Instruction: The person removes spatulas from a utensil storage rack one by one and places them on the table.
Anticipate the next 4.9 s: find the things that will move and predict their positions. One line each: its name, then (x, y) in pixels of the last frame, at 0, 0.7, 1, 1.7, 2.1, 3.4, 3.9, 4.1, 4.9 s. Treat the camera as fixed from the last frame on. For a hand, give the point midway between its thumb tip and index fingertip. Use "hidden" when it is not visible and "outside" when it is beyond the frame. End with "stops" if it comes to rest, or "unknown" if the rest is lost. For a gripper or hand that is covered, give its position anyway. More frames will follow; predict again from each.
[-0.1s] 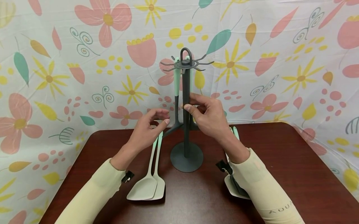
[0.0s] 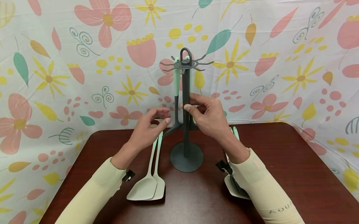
gray spatula with mint green handle: (176, 103) (176, 103) (176, 103) (175, 104) (174, 103) (172, 101) (171, 100) (170, 100) (166, 100)
left hand: (176, 115) (182, 107) (183, 108) (182, 110) (181, 109) (179, 107) (177, 107) (177, 106) (174, 105)

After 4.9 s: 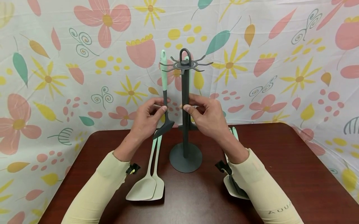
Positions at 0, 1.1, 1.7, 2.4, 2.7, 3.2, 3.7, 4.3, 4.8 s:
gray spatula with mint green handle: (165, 100) (160, 108) (157, 116) (155, 124) (154, 129) (151, 134) (150, 139) (148, 144) (147, 148)
left hand: (173, 105) (166, 111) (164, 117) (162, 123) (161, 126) (159, 131) (157, 135) (155, 140) (154, 144)

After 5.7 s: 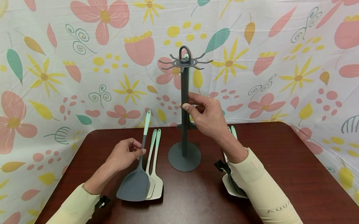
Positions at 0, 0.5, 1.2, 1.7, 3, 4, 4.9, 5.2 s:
gray spatula with mint green handle: (141, 155) (142, 158) (142, 160) (143, 161) (142, 164) stops
left hand: (149, 150) (149, 153) (150, 155) (150, 157) stops

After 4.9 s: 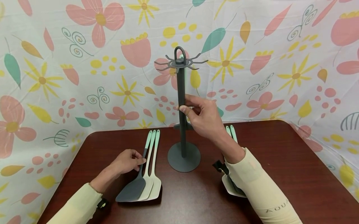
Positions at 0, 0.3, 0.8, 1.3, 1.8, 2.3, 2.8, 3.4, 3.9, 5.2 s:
left hand: (149, 161) (149, 160) (151, 150) (155, 142) (161, 133) (168, 127) (176, 120) (182, 114) (186, 114) (189, 115)

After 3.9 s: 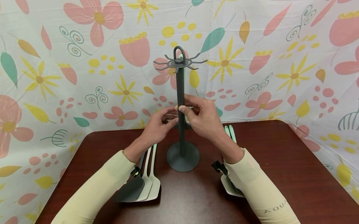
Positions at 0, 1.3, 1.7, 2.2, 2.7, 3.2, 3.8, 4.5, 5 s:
gray spatula with mint green handle: (182, 98) (181, 98) (181, 97) (180, 96) (179, 96) (177, 97) (174, 100) (169, 106) (166, 108)
left hand: (185, 114) (188, 115) (187, 115) (187, 113) (188, 112) (185, 111) (182, 113) (176, 117) (174, 120)

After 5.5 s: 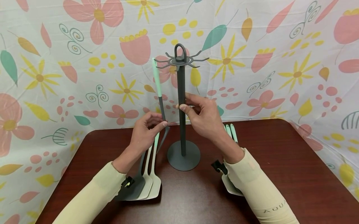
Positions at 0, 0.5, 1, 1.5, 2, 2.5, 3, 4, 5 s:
gray spatula with mint green handle: (162, 110) (159, 111) (154, 115) (150, 118) (147, 120) (146, 124) (144, 130) (139, 142) (136, 148)
left hand: (171, 120) (167, 122) (162, 125) (157, 127) (154, 129) (153, 132) (151, 136) (146, 146) (142, 152)

